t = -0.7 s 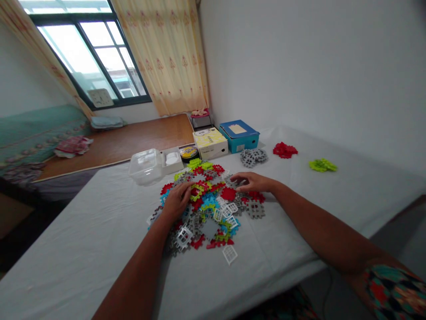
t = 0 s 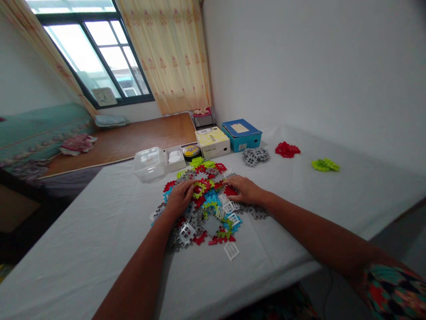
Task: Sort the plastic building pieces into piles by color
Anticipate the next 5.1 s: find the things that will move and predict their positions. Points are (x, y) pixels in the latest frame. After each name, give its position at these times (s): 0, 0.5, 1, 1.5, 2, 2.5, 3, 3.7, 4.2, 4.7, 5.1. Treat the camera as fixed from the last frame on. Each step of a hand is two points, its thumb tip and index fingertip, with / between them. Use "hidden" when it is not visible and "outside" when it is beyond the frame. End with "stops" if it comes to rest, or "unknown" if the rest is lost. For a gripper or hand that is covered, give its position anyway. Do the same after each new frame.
solid red square tile: (230, 191) (229, 191) (230, 190) (243, 166) (289, 149) hidden hidden hidden hidden hidden hidden
red toothed tile: hidden hidden hidden hidden hidden hidden hidden (221, 188) (277, 146) hidden hidden
left hand: (193, 187)/(198, 182) (193, 187)/(198, 182) (193, 187)/(198, 182) (193, 187)/(197, 182) (193, 187)/(197, 182) (192, 191)/(197, 188) (169, 183)/(174, 181) (155, 192)/(159, 189) (160, 191)/(164, 188) (162, 191)/(166, 189) (163, 191)/(167, 189)
right hand: (228, 199)/(221, 185) (230, 184)/(226, 180) (230, 199)/(225, 183) (241, 173)/(240, 167) (288, 146)/(293, 147) (221, 189)/(215, 176) (226, 187)/(220, 186) (226, 187)/(225, 188) (274, 148)/(276, 146) unknown

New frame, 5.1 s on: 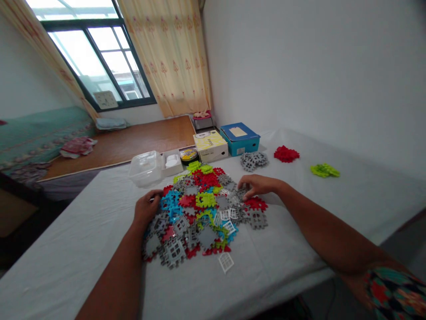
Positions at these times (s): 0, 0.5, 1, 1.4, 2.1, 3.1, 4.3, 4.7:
grey toothed tile: (242, 193) (254, 160) (257, 160) (255, 163) hidden hidden hidden hidden
right hand: (244, 200)/(239, 190) (253, 164)/(255, 163) (263, 164)/(259, 161) (255, 168)/(255, 163) (237, 196)/(233, 193) (240, 176)/(237, 170) (262, 172)/(265, 158) (256, 168)/(261, 157)

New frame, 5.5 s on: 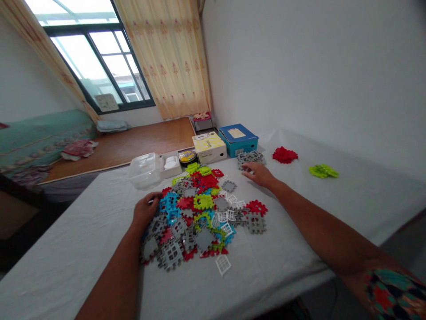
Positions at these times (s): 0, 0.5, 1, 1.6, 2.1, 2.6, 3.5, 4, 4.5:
solid grey square tile: (228, 186) (230, 176) (252, 159) hidden hidden hidden hidden hidden hidden
solid grey toothed tile: (221, 204) (221, 204) (221, 204) (221, 198) (257, 157) (252, 158) hidden hidden hidden
lime green open tile: hidden hidden hidden hidden hidden hidden (219, 187) (290, 157) (316, 172)
right hand: (243, 174)/(240, 168) (235, 175)/(233, 175) (257, 163)/(256, 161) (224, 207)/(217, 201) (261, 156)/(259, 156) (252, 160)/(252, 157) (225, 186)/(221, 182) (296, 157)/(298, 155) (291, 169)/(280, 165)

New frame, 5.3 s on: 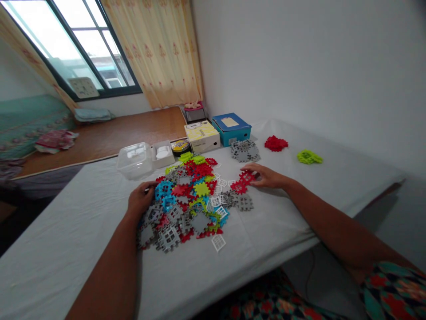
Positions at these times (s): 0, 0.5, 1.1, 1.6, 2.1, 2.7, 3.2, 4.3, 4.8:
red lattice tile: (246, 176) (262, 160) hidden hidden hidden hidden hidden hidden hidden
red gear piece: (239, 188) (239, 188) (239, 188) (235, 183) (263, 144) hidden hidden hidden hidden
grey lattice square tile: (244, 203) (244, 203) (244, 203) (244, 203) (244, 203) (244, 203) (243, 188) (253, 149) hidden
right hand: (251, 184)/(241, 170) (261, 166)/(261, 161) (244, 178)/(238, 171) (246, 193)/(234, 184) (262, 151)/(263, 147) (261, 149)/(259, 147) (248, 199)/(233, 186) (251, 155)/(251, 147) (244, 161)/(242, 156)

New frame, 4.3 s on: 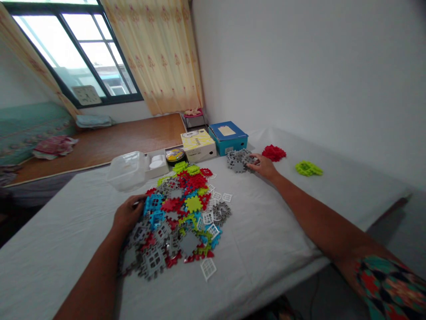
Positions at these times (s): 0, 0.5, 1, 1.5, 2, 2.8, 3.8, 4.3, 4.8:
grey gear piece: (222, 212) (222, 212) (223, 198) (250, 157) (240, 155) hidden hidden hidden hidden
white window frame: hidden hidden hidden (220, 198) (220, 198) hidden (232, 187) (235, 189) (241, 191)
right hand: (248, 166)/(249, 157) (241, 173)/(239, 167) (230, 207)/(220, 192) (251, 160)/(252, 154) (238, 156)/(239, 150) (219, 201)/(211, 193) (237, 192)/(229, 185) (241, 193)/(233, 186) (243, 203)/(237, 198)

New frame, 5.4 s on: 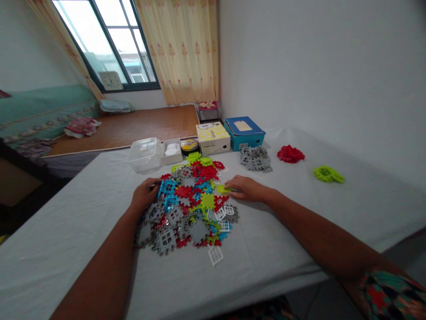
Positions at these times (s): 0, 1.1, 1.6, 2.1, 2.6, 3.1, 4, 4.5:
lime green square tile: (223, 189) (329, 175) stops
grey toothed piece: (232, 213) (232, 213) (229, 214) (222, 203) (231, 205) (244, 172) hidden hidden
solid lime green gear: (207, 201) (207, 201) (207, 201) (207, 201) (207, 201) (207, 201) (202, 207) (210, 211)
right hand: (230, 195)/(224, 192) (337, 174)/(336, 172) (234, 216)/(225, 204) (228, 195)/(222, 193) (234, 215)/(224, 198) (249, 177)/(245, 170) (208, 220)/(194, 206) (208, 212)/(205, 204)

